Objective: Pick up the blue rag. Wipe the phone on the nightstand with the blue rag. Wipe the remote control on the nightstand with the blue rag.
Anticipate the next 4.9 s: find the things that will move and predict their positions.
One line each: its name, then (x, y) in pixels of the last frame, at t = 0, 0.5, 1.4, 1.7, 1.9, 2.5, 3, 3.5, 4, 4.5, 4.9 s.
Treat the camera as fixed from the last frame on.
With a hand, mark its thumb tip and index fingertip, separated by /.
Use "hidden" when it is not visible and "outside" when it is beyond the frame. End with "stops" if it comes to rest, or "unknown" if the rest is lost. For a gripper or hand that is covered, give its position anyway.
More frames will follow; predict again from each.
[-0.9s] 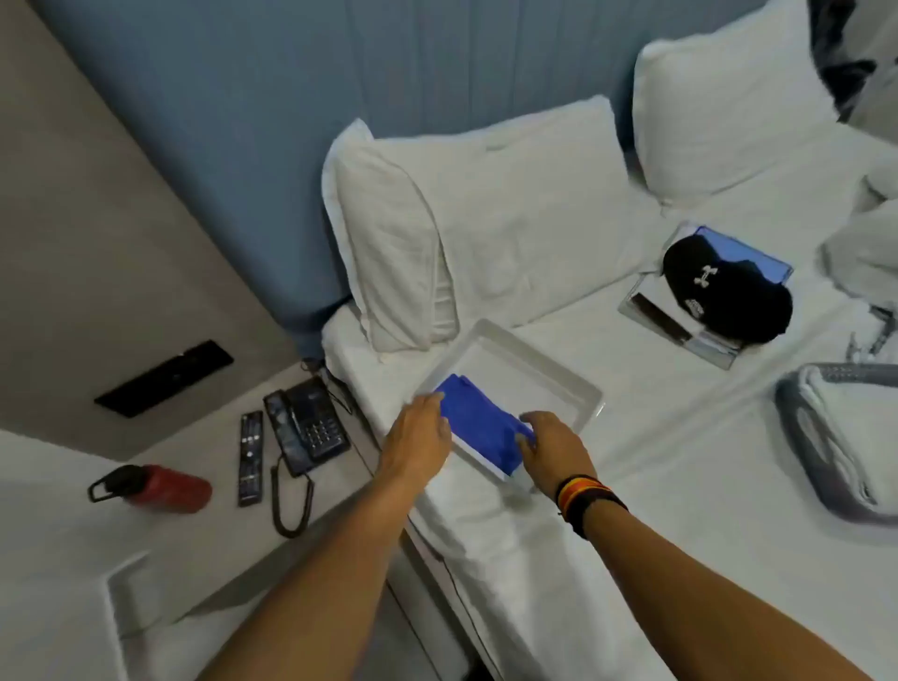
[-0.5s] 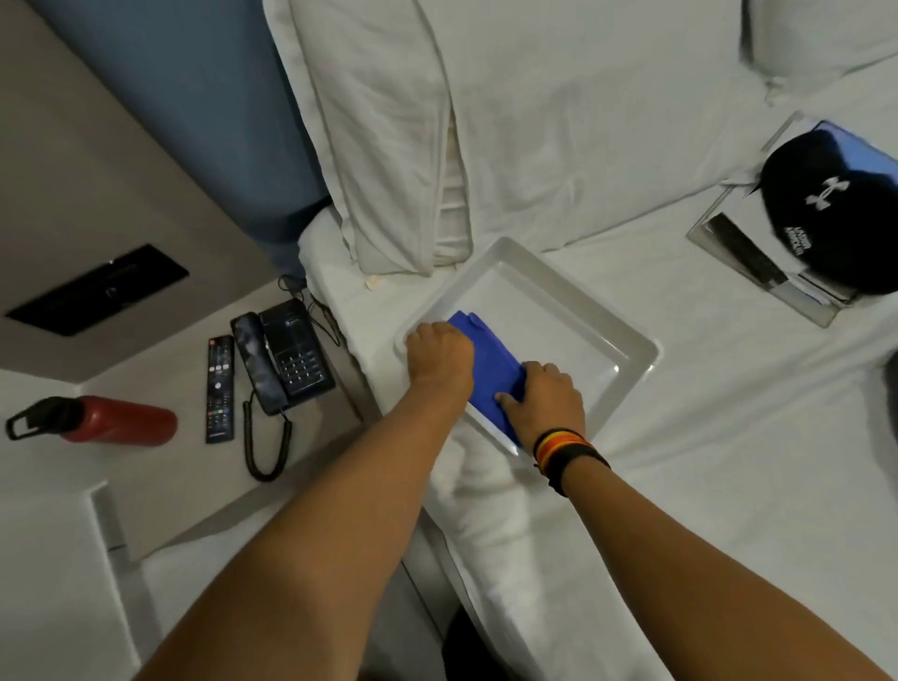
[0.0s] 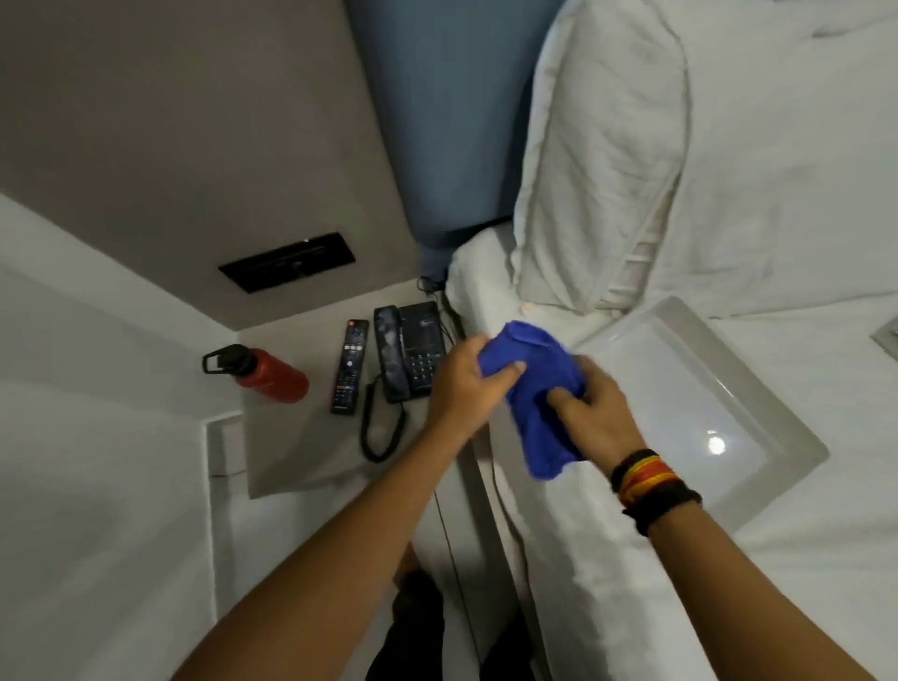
blue rag: (537, 393) (384, 318) (408, 374) (418, 403) (417, 312) (426, 373) (426, 364) (397, 365) (329, 332) (333, 339) (317, 375)
black remote control: (349, 366) (349, 366) (349, 366) (349, 366) (349, 366) (349, 366) (349, 366) (356, 356) (319, 371) (324, 381) (318, 360)
left hand: (520, 365)/(500, 366) (353, 370)/(362, 362) (379, 365)/(377, 350) (370, 351)/(366, 331) (398, 366)/(384, 323) (399, 366)/(384, 323) (397, 365)/(386, 322) (359, 389)/(336, 377) (333, 397)/(325, 396) (293, 378)/(341, 402) (283, 374)/(329, 377)
right hand: (552, 393)/(550, 367) (396, 317)/(389, 303) (413, 406)/(386, 368) (437, 446)/(405, 408) (432, 350)/(409, 307) (433, 401)/(421, 370) (443, 405)/(415, 364) (405, 373)/(392, 336) (343, 352)/(318, 326) (353, 362)/(324, 332) (338, 415)/(307, 380)

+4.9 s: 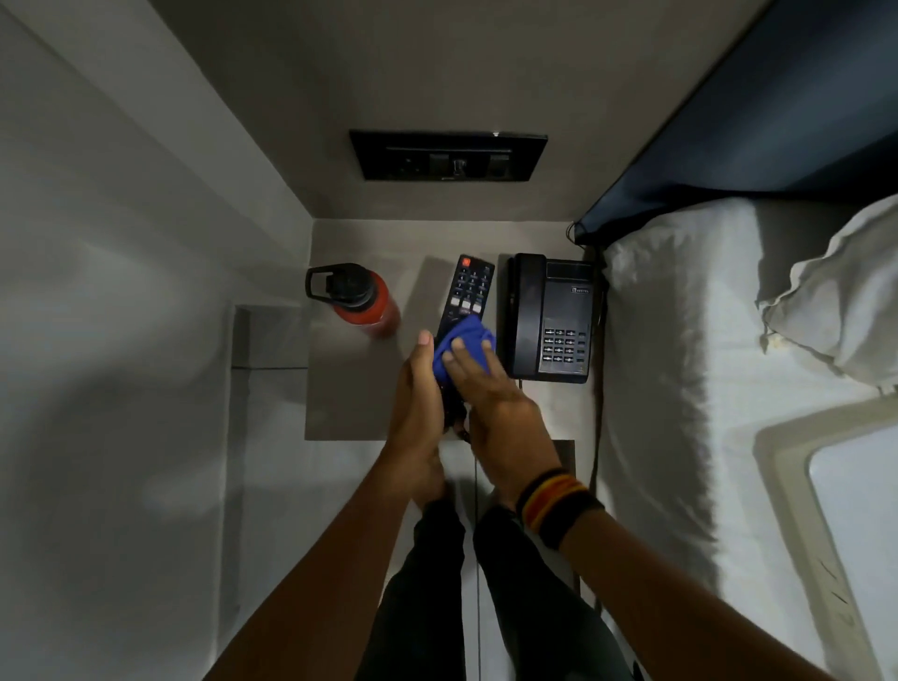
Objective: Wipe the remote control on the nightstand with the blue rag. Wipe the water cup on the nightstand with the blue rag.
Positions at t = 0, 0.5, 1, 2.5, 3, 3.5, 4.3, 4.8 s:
blue rag: (464, 345) (509, 285) (494, 328) (497, 465) (476, 357) (361, 298) (427, 363) (481, 370)
black remote control: (463, 320) (480, 350) (462, 337) (467, 295) stops
red water bottle with black lid: (363, 299) (363, 299) (363, 299) (363, 299) (364, 287) (335, 267) (356, 294) (352, 308)
left hand: (420, 331)/(466, 343) (437, 335)/(483, 376) (422, 333)/(471, 359) (408, 369)/(405, 360) (382, 272)/(351, 256) (317, 200)/(322, 228) (348, 217)/(333, 244) (376, 295)/(348, 280)
right hand: (479, 407)/(451, 349) (517, 329)/(494, 279) (523, 363)/(497, 322) (513, 449)/(500, 412) (485, 352)/(476, 349) (381, 344)/(342, 300) (402, 446)/(385, 437) (511, 369)/(497, 346)

